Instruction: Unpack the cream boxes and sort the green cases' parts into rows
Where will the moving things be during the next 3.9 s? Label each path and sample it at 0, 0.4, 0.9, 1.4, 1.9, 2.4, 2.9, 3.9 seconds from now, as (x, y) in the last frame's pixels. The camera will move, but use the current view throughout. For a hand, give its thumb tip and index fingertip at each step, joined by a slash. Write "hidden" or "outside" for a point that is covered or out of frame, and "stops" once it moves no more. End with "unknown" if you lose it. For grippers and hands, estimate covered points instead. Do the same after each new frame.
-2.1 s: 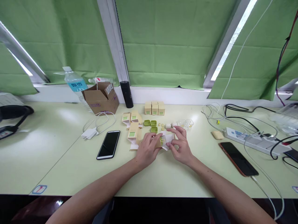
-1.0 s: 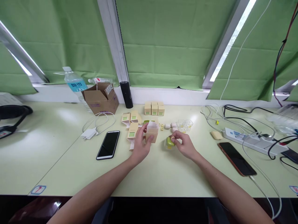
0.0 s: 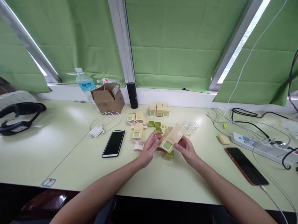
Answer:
cream carton with green label: (170, 139) (170, 137) (169, 139) (167, 141) (171, 137) (169, 138) (170, 139) (124, 124)
left hand: (160, 139)/(162, 135) (164, 144)/(162, 134) (164, 146)/(162, 137) (163, 149)/(161, 137) (165, 147)/(163, 136) (164, 147)/(165, 136) (168, 151)/(167, 138) (118, 127)/(113, 135)
right hand: (174, 144)/(171, 136) (174, 141)/(171, 133) (172, 144)/(172, 134) (170, 145)/(172, 136) (175, 140)/(174, 135) (174, 143)/(169, 139) (176, 139)/(172, 136) (183, 135)/(178, 133)

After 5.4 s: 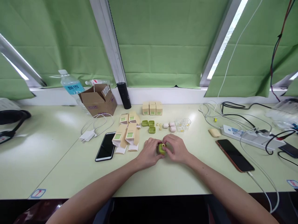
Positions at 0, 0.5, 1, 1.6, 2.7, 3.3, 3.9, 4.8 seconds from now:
green case lid: (161, 149) (164, 139) (158, 139) (152, 134) (156, 137) (156, 141) stops
clear plastic case base: (161, 154) (161, 147) (161, 146) (192, 126) (188, 128) stops
small yellow pull ring: (163, 146) (167, 136) (159, 135) (153, 129) hidden hidden hidden hidden
left hand: (163, 156)/(163, 146) (163, 152)/(161, 143) (158, 142)/(157, 135) (153, 136)/(151, 131) (160, 141)/(154, 140) (159, 145)/(160, 137) (161, 145)/(161, 139) (156, 144)/(162, 144)
right hand: (164, 148)/(164, 147) (167, 136)/(167, 138) (166, 139)/(165, 138) (193, 127)/(190, 129) (158, 147)/(156, 141) (163, 146)/(158, 139) (162, 148)/(158, 140) (161, 145)/(156, 139)

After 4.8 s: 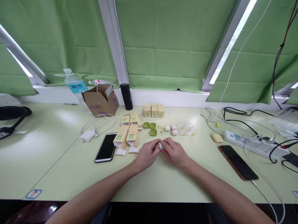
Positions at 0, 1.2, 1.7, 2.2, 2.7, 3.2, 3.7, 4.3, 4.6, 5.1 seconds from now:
white rounded case insert: (161, 146) (172, 131) (168, 132) stops
left hand: (158, 146)/(163, 147) (158, 148)/(159, 139) (158, 147)/(158, 138) (158, 147)/(158, 138) (158, 146)/(159, 133) (160, 143)/(159, 144) (162, 145)/(158, 145) (160, 144)/(157, 144) (160, 145)/(157, 144) (161, 149)/(160, 137)
right hand: (162, 149)/(158, 142) (172, 134)/(172, 128) (169, 133)/(167, 132) (171, 134)/(169, 128) (162, 147)/(159, 136) (164, 149)/(163, 137) (163, 150)/(162, 139) (162, 149)/(160, 138) (162, 148)/(161, 138) (162, 149)/(162, 143)

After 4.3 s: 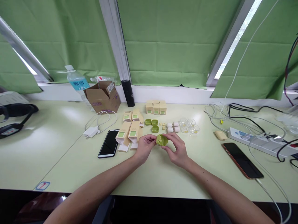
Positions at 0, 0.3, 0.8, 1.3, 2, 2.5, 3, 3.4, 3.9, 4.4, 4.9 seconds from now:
green case lid: (162, 140) (163, 140) (162, 140) (161, 143) (159, 143) (158, 144) (159, 144) (148, 129) stops
small yellow pull ring: (161, 139) (161, 139) (162, 138) (163, 141) (164, 143) (161, 127) (163, 127) stops
left hand: (162, 141)/(158, 140) (161, 141)/(159, 141) (163, 146)/(161, 133) (164, 149)/(164, 139) (160, 148)/(161, 141) (158, 149)/(158, 143) (157, 148)/(158, 152) (146, 132)/(148, 137) (146, 129)/(147, 134) (154, 149)/(156, 153) (157, 145)/(159, 146)
right hand: (164, 146)/(162, 135) (164, 145)/(162, 135) (164, 146)/(163, 139) (165, 144)/(162, 143) (166, 142)/(165, 144) (165, 126)/(163, 130) (165, 125)/(162, 128) (168, 141)/(165, 144) (166, 143)/(163, 146) (171, 134)/(168, 135) (168, 113)/(164, 107)

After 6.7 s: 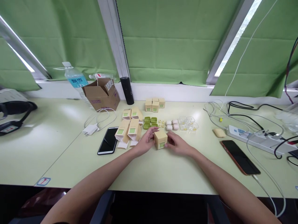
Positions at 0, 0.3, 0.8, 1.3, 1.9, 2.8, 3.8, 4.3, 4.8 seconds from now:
left hand: (158, 141)/(158, 129) (158, 137)/(159, 128) (159, 143)/(161, 132) (159, 141)/(156, 130) (160, 144)/(162, 134) (161, 145)/(162, 133) (160, 144)/(161, 134) (160, 145)/(164, 133) (157, 142)/(161, 131)
right hand: (164, 145)/(165, 142) (163, 142)/(165, 141) (164, 141)/(162, 139) (165, 139)/(164, 133) (166, 141)/(166, 129) (167, 143)/(167, 128) (172, 133)/(174, 125) (174, 134)/(169, 136) (168, 138)/(170, 144)

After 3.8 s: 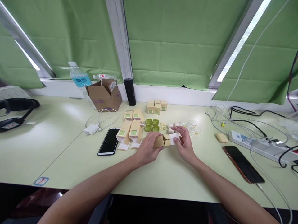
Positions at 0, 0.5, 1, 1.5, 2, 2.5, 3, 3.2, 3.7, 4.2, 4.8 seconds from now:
cream carton with green label: (162, 141) (163, 141) (163, 141) (163, 142) (155, 132) (155, 129) (162, 130) stops
green and clear case: hidden (164, 142) (163, 140) (169, 138) (176, 135) (168, 145) stops
left hand: (162, 147)/(163, 136) (162, 148)/(166, 136) (158, 144)/(163, 134) (160, 145)/(169, 139) (154, 137)/(153, 126) (150, 128)/(152, 125) (153, 132)/(155, 126) (157, 137)/(154, 125) (159, 139)/(155, 127) (161, 146)/(158, 128) (158, 139)/(159, 129)
right hand: (175, 136)/(177, 128) (176, 137)/(171, 139) (170, 141)/(172, 148) (168, 140)/(168, 143) (183, 131)/(182, 133) (170, 140)/(169, 137) (164, 130)/(163, 126) (165, 130)/(164, 126) (162, 134)/(168, 124) (166, 130)/(171, 123) (167, 131)/(171, 124)

